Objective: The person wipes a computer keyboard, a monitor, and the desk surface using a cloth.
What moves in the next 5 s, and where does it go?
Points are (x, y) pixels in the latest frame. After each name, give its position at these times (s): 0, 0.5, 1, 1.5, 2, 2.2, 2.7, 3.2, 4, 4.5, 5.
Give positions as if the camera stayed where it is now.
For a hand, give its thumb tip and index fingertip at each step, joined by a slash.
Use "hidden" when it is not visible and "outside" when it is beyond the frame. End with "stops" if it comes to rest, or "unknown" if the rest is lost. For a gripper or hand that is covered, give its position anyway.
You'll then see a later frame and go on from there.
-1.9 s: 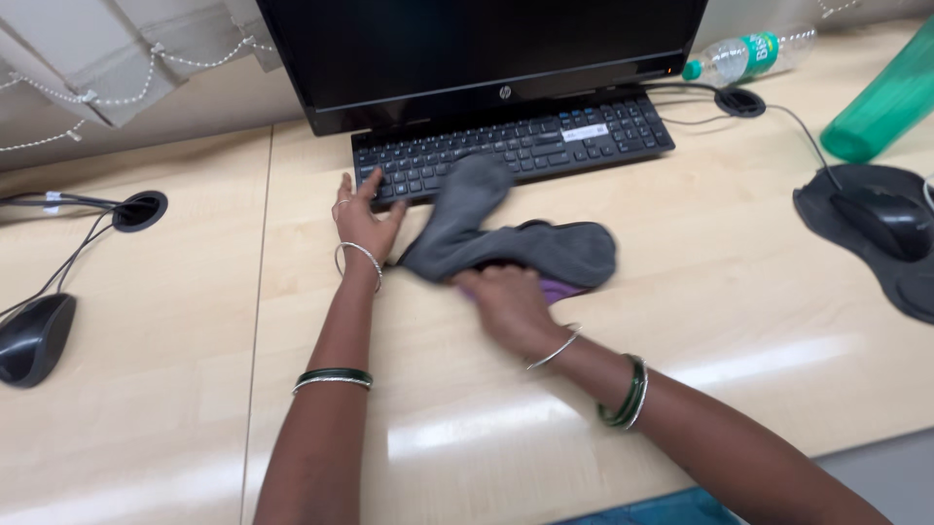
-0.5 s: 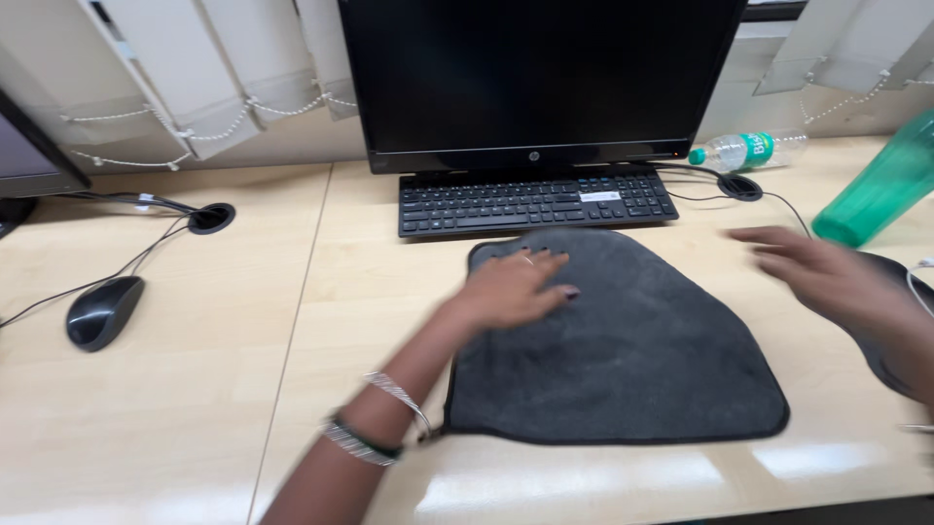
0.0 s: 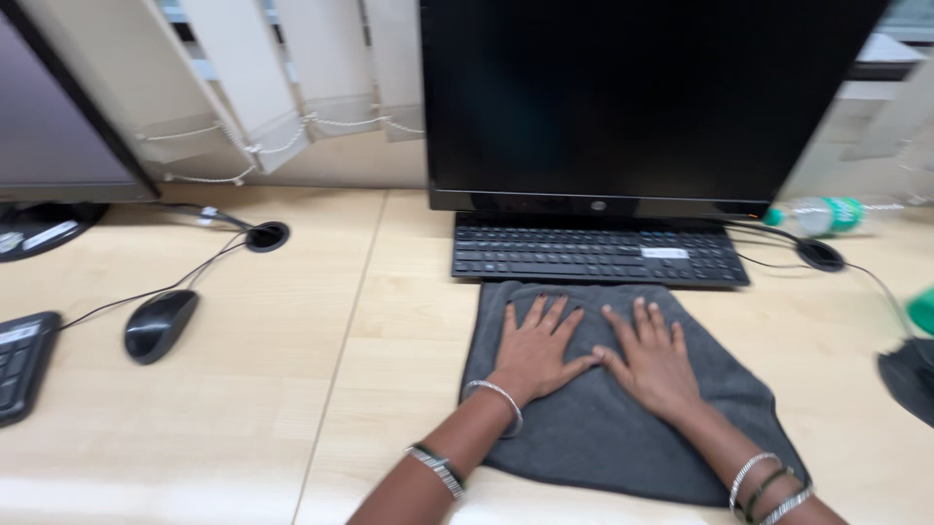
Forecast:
grey and purple cloth: (620, 394) (391, 305) (403, 256) (317, 333) (287, 467) (363, 475) (688, 481) (753, 495) (758, 495) (881, 521) (799, 424)
black contoured mouse pad: (912, 379) (912, 379) (912, 379) (912, 379) (912, 379) (912, 379) (912, 379) (912, 379) (771, 340) (768, 339) (768, 310)
black wired mouse: outside outside outside outside outside outside outside outside (773, 332) (766, 334) (768, 321)
left hand: (594, 355)/(579, 307) (375, 262)/(357, 238) (391, 237)/(388, 214) (284, 314)/(283, 279) (257, 441)/(236, 386) (345, 471)/(318, 402) (674, 447)/(643, 370) (765, 484)/(741, 402) (730, 425)/(719, 395) (742, 378)/(718, 314) (740, 398)/(698, 314)
right hand: (597, 351)/(610, 308) (382, 288)/(395, 255) (402, 226)/(409, 204) (302, 308)/(306, 276) (281, 454)/(272, 400) (371, 494)/(357, 433) (703, 475)/(692, 409) (814, 507)/(816, 455) (776, 414)/(794, 388) outside/(924, 465) (731, 305)/(740, 291)

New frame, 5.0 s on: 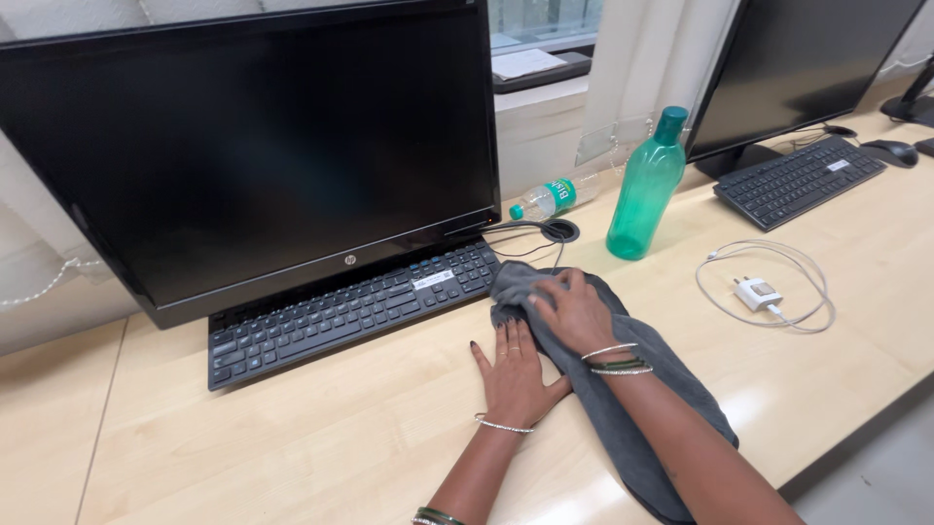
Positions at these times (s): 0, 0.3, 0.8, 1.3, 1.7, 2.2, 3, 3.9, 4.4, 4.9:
grey and purple cloth: (620, 382) (636, 386) (644, 401) (723, 463) (701, 444) outside outside (388, 519) (343, 453) (508, 465)
black contoured mouse pad: (562, 299) (543, 318) (549, 328) (560, 315) (526, 304) stops
left hand: (574, 382)/(517, 322) (579, 381)/(513, 322) (540, 355)/(489, 309) (521, 347)/(481, 305) (504, 347)/(480, 320) (399, 432)/(397, 399) outside outside/(257, 483) (276, 463)/(219, 419) (473, 493)/(410, 427)
right hand: (538, 304)/(540, 289) (600, 274)/(605, 266) (580, 317)/(588, 297) (644, 438)/(634, 387) (617, 412)/(630, 364) outside/(337, 486) outside (383, 455)/(369, 403) (322, 423)/(332, 360) (513, 451)/(501, 382)

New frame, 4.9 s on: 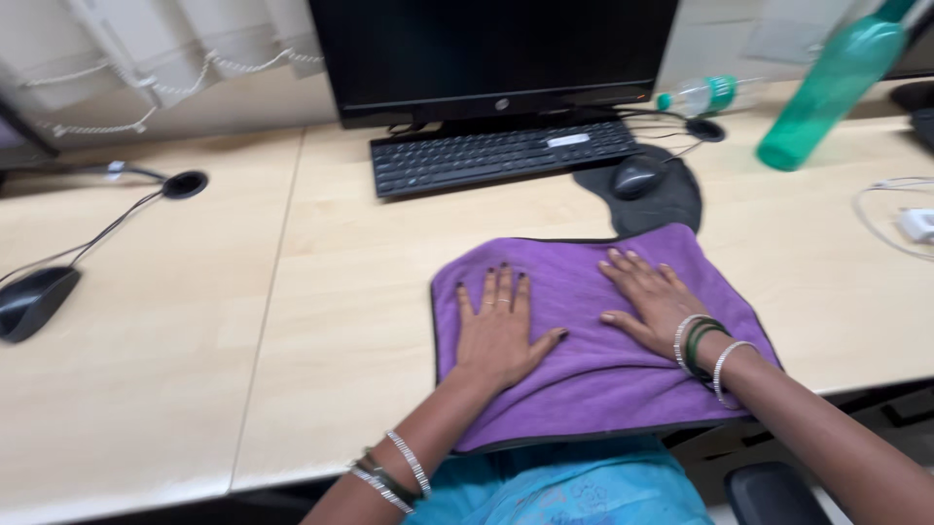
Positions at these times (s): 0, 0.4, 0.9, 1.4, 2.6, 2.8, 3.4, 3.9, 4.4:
grey and purple cloth: (591, 335) (716, 318) (690, 321) (703, 321) (806, 354) (796, 357) (766, 367) (788, 349) (722, 329)
white charger with cable: (918, 225) (918, 225) (918, 225) (918, 225) (918, 225) (918, 225) (918, 225) (778, 220) (516, 205)
left hand: (564, 329)/(520, 273) (763, 406)/(724, 316) (639, 403)/(683, 360) (666, 447)/(700, 366) (724, 385)/(715, 354) (879, 359)/(834, 333) (891, 370)/(820, 326) (887, 384)/(874, 346) (829, 379)/(815, 348)
right hand: (601, 319)/(603, 265) (842, 265)/(851, 239) outside outside outside outside/(914, 357) (928, 330)/(922, 267) (801, 213)/(792, 207) (538, 208)/(529, 195)

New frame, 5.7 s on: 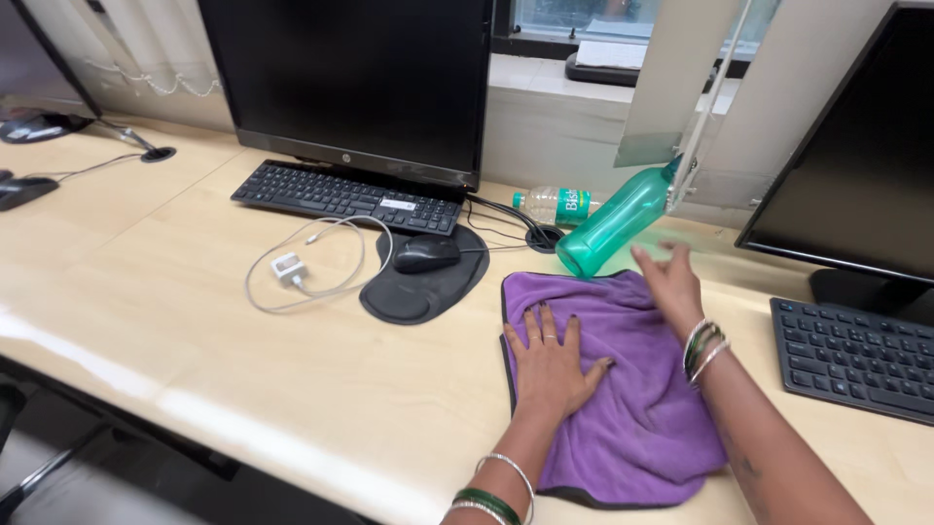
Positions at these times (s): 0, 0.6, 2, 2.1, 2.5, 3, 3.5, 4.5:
grey and purple cloth: (620, 379) (603, 350) (606, 341) (624, 345) (646, 326) (654, 293) (679, 341) (579, 496)
tall green bottle: (620, 219) (567, 107) (502, 142) stops
small clear bottle with green label: (559, 206) (559, 206) (553, 148) stops
left hand: (609, 361)/(570, 314) (622, 362)/(589, 309) (627, 364)/(596, 311) (622, 343)/(592, 297) (584, 299)/(545, 267) (605, 339)/(575, 281) (603, 330)/(571, 284) outside/(488, 466)
right hand: (633, 255)/(653, 255) (535, 155)/(579, 113) (557, 188)/(590, 149) (569, 224)/(577, 194) (575, 261)/(588, 231) (610, 224)/(614, 207) (666, 283)/(703, 266) (542, 476)/(539, 417)

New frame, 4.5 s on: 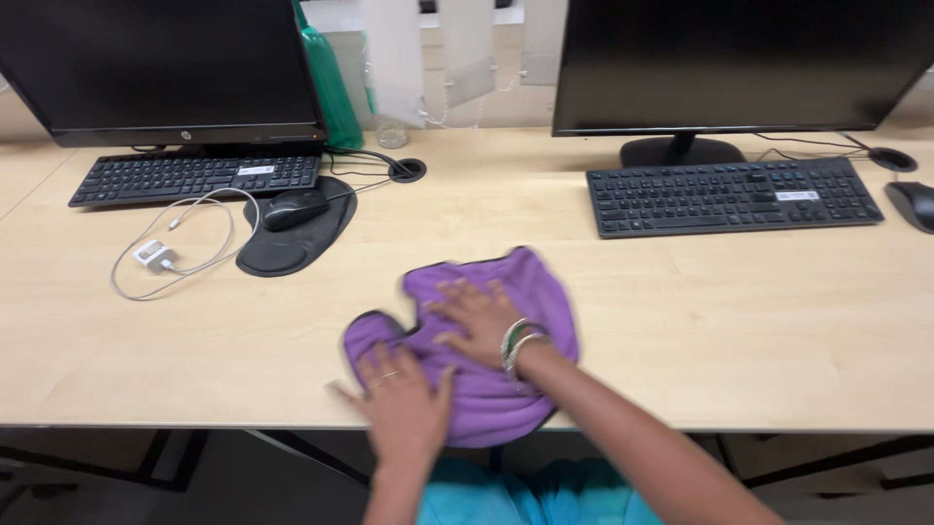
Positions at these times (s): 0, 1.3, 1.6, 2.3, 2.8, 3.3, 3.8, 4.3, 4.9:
grey and purple cloth: (470, 347) (693, 327) (693, 327) (693, 327) (693, 327) (693, 327) (693, 327) (693, 327) (719, 345)
left hand: (449, 368)/(395, 346) (493, 365)/(447, 321) (482, 353)/(439, 309) (469, 352)/(429, 325) (568, 405)/(530, 391) (596, 384)/(581, 361) (607, 378)/(587, 351) (629, 392)/(611, 363) (679, 437)/(672, 436)
right hand: (439, 343)/(430, 304) outside (862, 408)/(841, 390) (921, 365)/(893, 367) (918, 350)/(888, 349) (893, 366)/(864, 364) (913, 372)/(886, 366) outside/(926, 360) (881, 490)/(845, 476)

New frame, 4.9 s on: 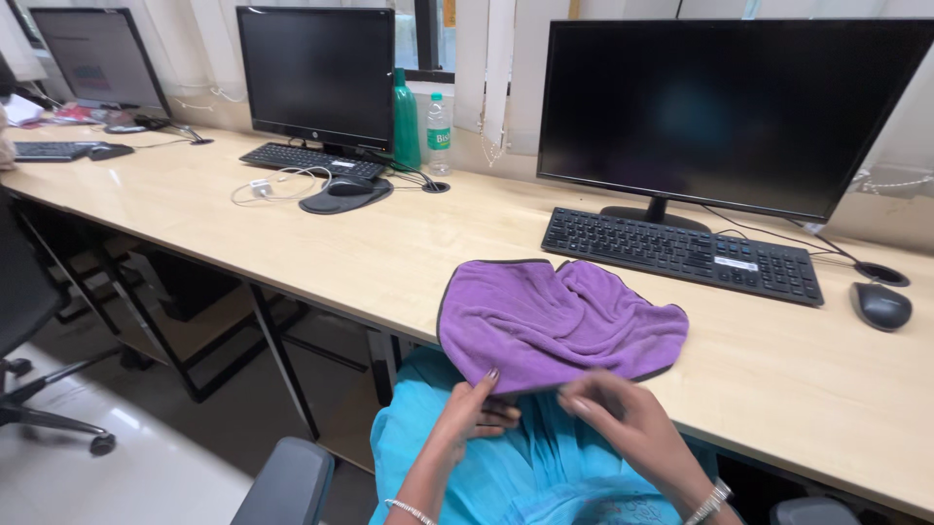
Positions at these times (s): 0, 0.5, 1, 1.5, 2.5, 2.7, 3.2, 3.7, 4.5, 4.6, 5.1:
grey and purple cloth: (555, 324) (559, 318) (777, 372) (846, 424) (834, 407) (811, 404) (855, 431) (614, 344) (805, 399) (806, 404) (747, 398)
slim black keyboard: (679, 255) (679, 255) (679, 255) (642, 262) (600, 298) (588, 302) (563, 273) stops
left hand: (489, 367)/(505, 388) (449, 312)/(430, 323) (521, 282)/(500, 263) (537, 255)/(531, 252) (538, 313)/(491, 272) (541, 317)/(488, 273) (536, 308)/(482, 267) (516, 314)/(496, 271) (521, 279)/(490, 268) (515, 274)/(491, 263) (587, 308)/(567, 268)
right hand: (577, 411)/(569, 407) (528, 312)/(528, 292) (691, 317)/(721, 298) (802, 300)/(828, 300) (727, 322)/(750, 304) (688, 319)/(708, 301) (776, 320)/(794, 310) (495, 289)/(498, 268) (744, 310)/(774, 297) (751, 317)/(780, 304) (654, 331)/(662, 300)

